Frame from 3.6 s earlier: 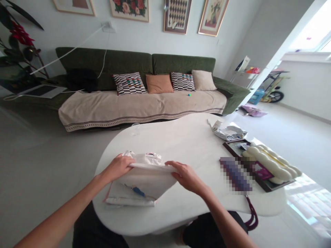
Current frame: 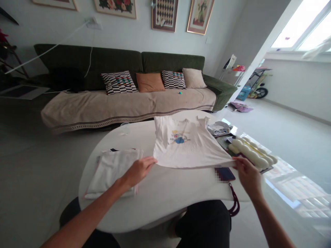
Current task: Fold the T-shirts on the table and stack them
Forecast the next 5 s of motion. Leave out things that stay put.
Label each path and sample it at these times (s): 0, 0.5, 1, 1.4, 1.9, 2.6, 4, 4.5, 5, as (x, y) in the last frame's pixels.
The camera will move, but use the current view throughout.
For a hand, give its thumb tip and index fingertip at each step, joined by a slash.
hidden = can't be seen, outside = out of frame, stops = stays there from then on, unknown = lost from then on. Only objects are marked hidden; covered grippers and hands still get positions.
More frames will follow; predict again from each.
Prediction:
white T-shirt with cartoon print: (186, 143) (178, 165) (181, 170) (181, 171) (180, 170) (177, 172) (175, 172) (177, 169) (172, 178)
left hand: (154, 165)/(159, 165) (165, 182)/(168, 171) (156, 141)/(155, 138) (156, 138)/(154, 138) (150, 144)/(149, 146) (147, 145)/(145, 146) (141, 145)/(139, 146) (149, 91)/(157, 97) (186, 142)/(185, 139)
right hand: (234, 167)/(229, 165) (184, 179)/(182, 170) (181, 185)/(182, 174) (181, 184)/(182, 174) (163, 186)/(165, 172) (159, 206)/(160, 182) (158, 210)/(152, 206) (213, 172)/(211, 175) (207, 186)/(208, 183)

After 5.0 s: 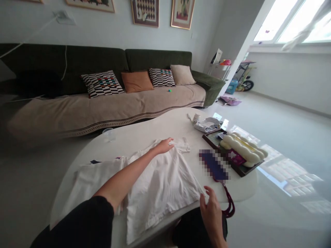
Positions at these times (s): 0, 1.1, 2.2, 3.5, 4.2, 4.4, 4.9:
white T-shirt with cartoon print: (163, 186) hidden (166, 169) (168, 175) (176, 172) (176, 173) (173, 172)
right hand: (200, 193)/(201, 188) (182, 181)/(183, 171) (139, 220)/(137, 194) (153, 217)/(151, 221) unknown

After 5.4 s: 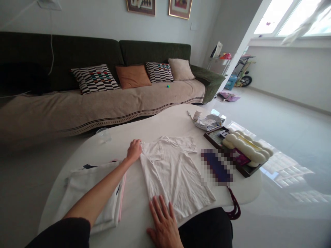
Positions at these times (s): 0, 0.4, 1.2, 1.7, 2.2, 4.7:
white T-shirt with cartoon print: (173, 176) (170, 183) (170, 183) (176, 181) (160, 183) (156, 186)
left hand: (144, 148)/(144, 143) (149, 170)/(150, 157) (173, 152)/(169, 143) (185, 145)/(183, 142) (156, 137)/(156, 139) (164, 155)/(160, 143)
right hand: (151, 230)/(150, 202) (142, 243)/(140, 213) (193, 199)/(195, 187) (199, 201)/(200, 197) (176, 223)/(169, 214) (180, 218)/(168, 207)

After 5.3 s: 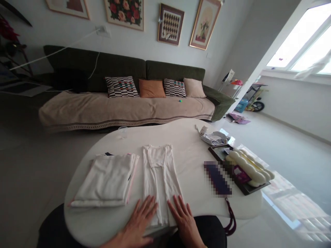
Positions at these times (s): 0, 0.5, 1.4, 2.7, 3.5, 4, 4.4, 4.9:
white T-shirt with cartoon print: (160, 183) (159, 200) (159, 183) (161, 203) (170, 187) (170, 185) (170, 182) (188, 148)
left hand: (156, 234)/(162, 200) outside/(157, 242) (153, 170)/(153, 161) (144, 193)/(145, 190) (153, 175)/(153, 164) (149, 172)/(150, 170) (147, 185)/(146, 174) (146, 187)/(149, 176)
right hand: (184, 219)/(169, 202) (189, 232)/(175, 231) (168, 166)/(168, 159) (165, 231)/(152, 213) (190, 211)/(190, 209) (164, 196)/(168, 182) (157, 191)/(162, 175) (178, 151)/(183, 145)

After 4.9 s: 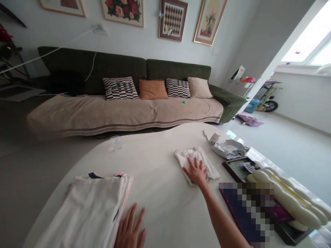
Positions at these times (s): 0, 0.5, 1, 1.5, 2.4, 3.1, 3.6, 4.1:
white T-shirt with cartoon print: (197, 165) (207, 162) (208, 165) stops
white T-shirt with navy trim: (85, 212) (85, 212) (85, 212) (96, 216) outside outside outside (186, 172)
left hand: (141, 227)/(145, 210) (138, 226)/(145, 209) (142, 233)/(145, 212) (109, 189)/(112, 181) outside (4, 150)/(51, 135) outside/(43, 103) (80, 129)/(94, 112)
right hand: (184, 168)/(189, 159) (196, 163)/(200, 155) (167, 222)/(169, 205) outside/(152, 239) outside unknown

